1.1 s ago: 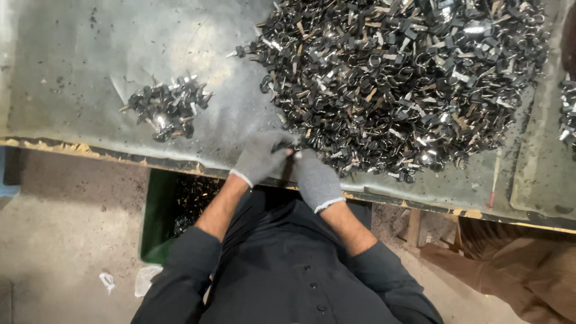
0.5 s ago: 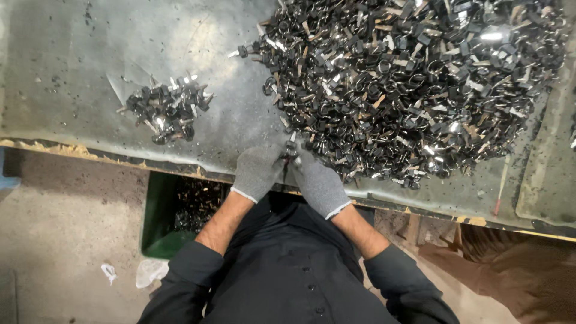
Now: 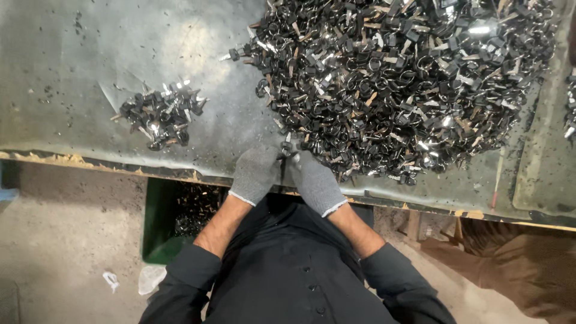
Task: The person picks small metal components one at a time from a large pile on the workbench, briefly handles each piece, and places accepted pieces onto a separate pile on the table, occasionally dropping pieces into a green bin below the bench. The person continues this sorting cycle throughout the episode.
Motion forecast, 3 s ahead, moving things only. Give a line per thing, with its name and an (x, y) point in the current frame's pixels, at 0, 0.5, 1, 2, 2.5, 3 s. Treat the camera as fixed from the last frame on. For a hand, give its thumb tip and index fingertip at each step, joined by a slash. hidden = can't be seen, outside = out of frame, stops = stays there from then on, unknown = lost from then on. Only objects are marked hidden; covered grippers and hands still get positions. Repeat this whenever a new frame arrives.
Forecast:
black-headed metal key: (287, 148) (286, 148) (285, 145) (255, 142) hidden hidden
left hand: (276, 162)/(278, 156) (278, 157)/(278, 155) (272, 164)/(283, 151) (262, 150)/(258, 148) (282, 158)/(278, 139) (274, 155)/(275, 146)
right hand: (293, 168)/(298, 156) (294, 165)/(300, 152) (286, 170)/(292, 158) (287, 170)/(297, 155) (292, 176)/(300, 152) (285, 159)/(289, 143)

